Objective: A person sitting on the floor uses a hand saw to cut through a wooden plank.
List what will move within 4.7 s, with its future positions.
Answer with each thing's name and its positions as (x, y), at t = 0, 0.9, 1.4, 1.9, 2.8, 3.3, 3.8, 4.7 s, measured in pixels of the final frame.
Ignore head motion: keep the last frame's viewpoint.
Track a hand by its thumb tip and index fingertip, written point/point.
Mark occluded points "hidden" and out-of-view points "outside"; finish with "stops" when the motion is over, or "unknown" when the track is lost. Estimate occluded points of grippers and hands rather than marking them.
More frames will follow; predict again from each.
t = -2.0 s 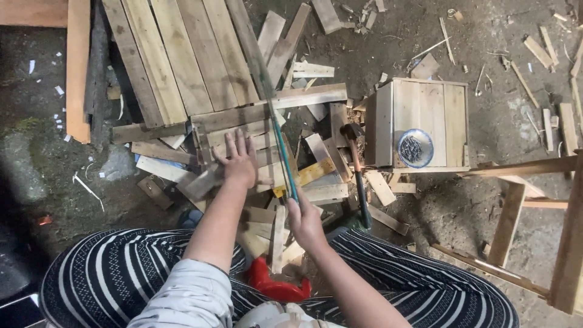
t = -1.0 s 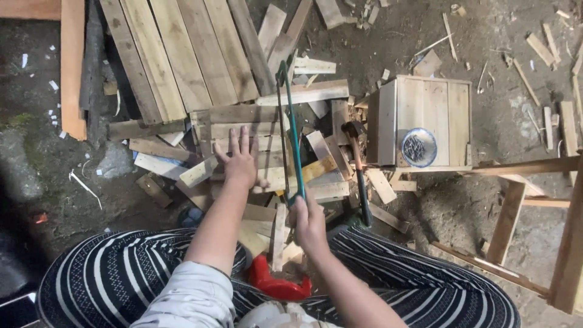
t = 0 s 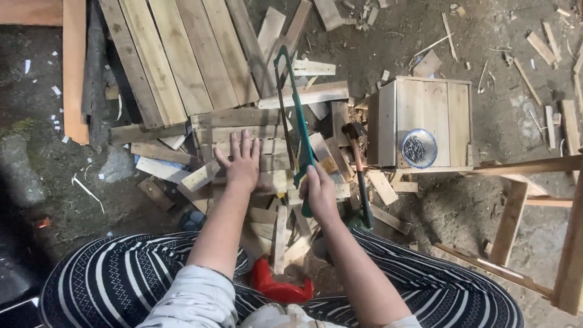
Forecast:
green-framed hand saw: (297, 128) (295, 130) (302, 157) (303, 158) (303, 160) (301, 161) (299, 162) (304, 157)
left hand: (260, 184)/(256, 141) (268, 190)/(256, 143) stops
right hand: (312, 168)/(304, 161) (307, 165)/(307, 151) (315, 223)/(321, 195) (319, 226)/(322, 199) (318, 234)/(324, 205) (315, 234)/(321, 206) (311, 232)/(318, 203) (302, 229)/(310, 202)

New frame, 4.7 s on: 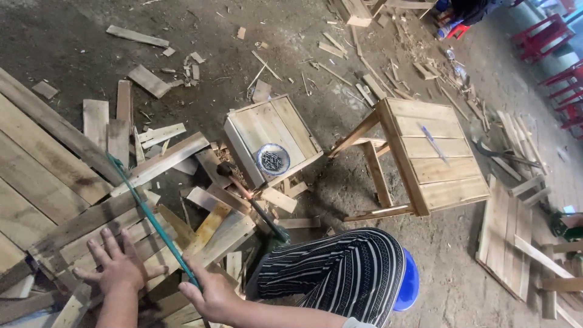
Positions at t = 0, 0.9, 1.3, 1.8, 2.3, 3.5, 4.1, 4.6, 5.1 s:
green-framed hand saw: (155, 223) (160, 222) (158, 222) (159, 221) (144, 210) (130, 233) (142, 213) (144, 226) (150, 228)
left hand: (169, 266)/(122, 232) (172, 264)/(127, 231) (172, 263)/(127, 230) (168, 261)/(127, 229) (135, 259)/(125, 237) (159, 265)/(121, 237) (157, 253)/(121, 236) stops
right hand: (185, 288)/(187, 258) (188, 284)/(191, 254) (188, 286)/(192, 257) (186, 285)/(192, 254) (175, 249)/(172, 227) (163, 286)/(164, 258) (180, 257)/(178, 242) (188, 279)/(184, 255) (191, 272)/(192, 247)

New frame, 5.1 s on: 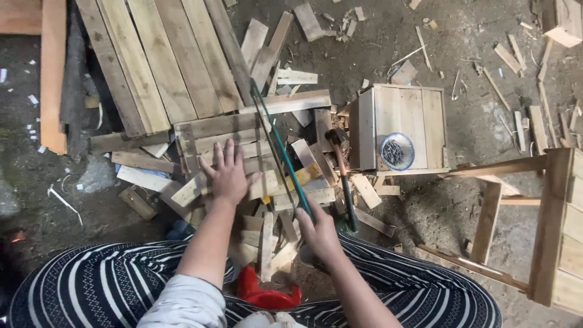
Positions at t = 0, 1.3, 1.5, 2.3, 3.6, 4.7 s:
green-framed hand saw: (281, 153) (303, 197) (301, 198) (298, 201) (309, 200) (319, 194)
long pale wooden plank: (189, 190) (192, 169) (194, 170) (152, 110) (130, 172) (130, 172)
small slatted wooden crate: (226, 158) (240, 162) (240, 162) (240, 162) (235, 154) (226, 152)
left hand: (261, 173)/(241, 146) (186, 175)/(183, 170) (187, 178)/(185, 173) (121, 140)/(122, 139) (220, 165)/(214, 169) (201, 162)/(198, 163)
right hand: (298, 211)/(303, 189) (317, 258)/(324, 232) (316, 260)/(322, 232) (310, 263)/(318, 237) (320, 267)/(324, 236) (325, 257)/(329, 234)

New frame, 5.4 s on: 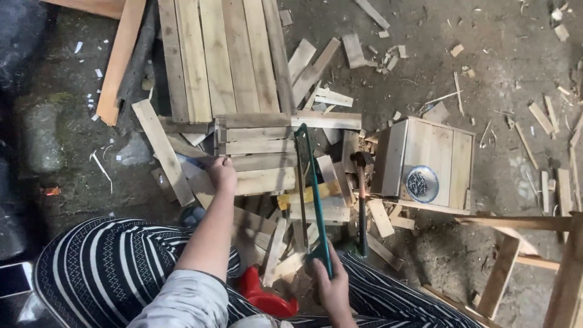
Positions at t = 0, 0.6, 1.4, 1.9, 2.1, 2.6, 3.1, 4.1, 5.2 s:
green-framed hand saw: (313, 199) (302, 157) (303, 153) (305, 158) (297, 135) (304, 154) (303, 152) (322, 148) (301, 146)
left hand: (228, 161)/(228, 159) (278, 182)/(257, 147) (263, 183)/(261, 150) (272, 196)/(262, 154) (272, 198)/(262, 155) (273, 192)/(261, 150) (268, 190)/(261, 151) (269, 192)/(262, 148) (264, 185)/(260, 152)
right hand: (315, 263)/(325, 239) (307, 220)/(312, 203) (318, 211)/(318, 196) (321, 217)/(316, 203) (305, 183)/(305, 172) (322, 210)/(319, 196) (318, 209)/(314, 197) (328, 198)/(326, 183) (314, 200)/(312, 188)

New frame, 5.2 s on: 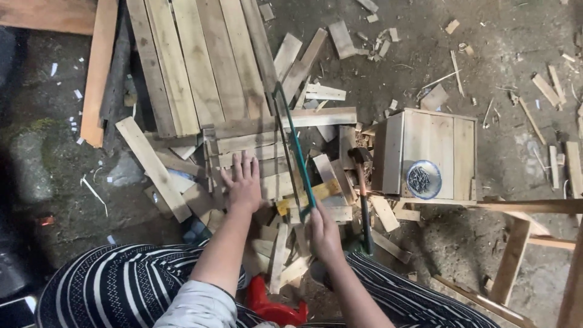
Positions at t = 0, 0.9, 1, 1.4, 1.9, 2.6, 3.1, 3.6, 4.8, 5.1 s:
green-framed hand saw: (295, 153) (298, 162) (294, 143) (300, 169) (296, 153) (297, 141) (299, 162) (296, 149) (300, 154) (303, 153)
left hand: (261, 194)/(254, 160) (268, 197)/(254, 154) (263, 186)/(256, 158) (270, 201)/(256, 158) (256, 192)/(258, 159) (257, 190)/(257, 157) (262, 190)/(254, 158) (267, 201)/(255, 159) stops
right hand: (312, 210)/(310, 196) (318, 224)/(312, 212) (313, 199)/(308, 189) (319, 232)/(315, 216) (304, 188)/(304, 174) (310, 196)/(307, 179) (314, 225)/(310, 207) (310, 210)/(307, 196) (310, 212)/(312, 195) (311, 213)/(312, 195)

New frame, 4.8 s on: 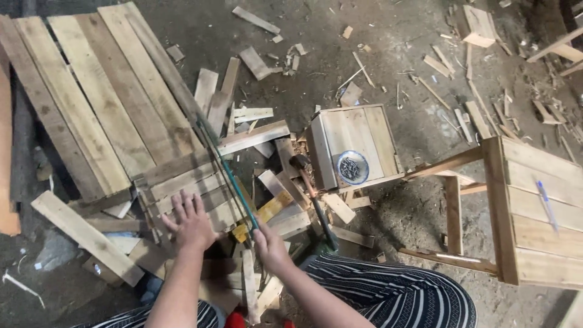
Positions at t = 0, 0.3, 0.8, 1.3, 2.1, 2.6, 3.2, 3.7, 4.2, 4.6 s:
green-framed hand saw: (230, 178) (232, 176) (232, 175) (232, 175) (227, 169) (211, 160) (223, 183) (225, 191) (214, 171) (228, 190)
right hand: (255, 229)/(255, 212) (255, 229)/(254, 212) (255, 230)/(255, 212) (254, 230)/(254, 211) (246, 218)/(247, 202) (232, 203)/(234, 191) (251, 235)/(251, 221) (252, 246)/(251, 231) (238, 216)/(239, 203) (259, 247)/(257, 229)

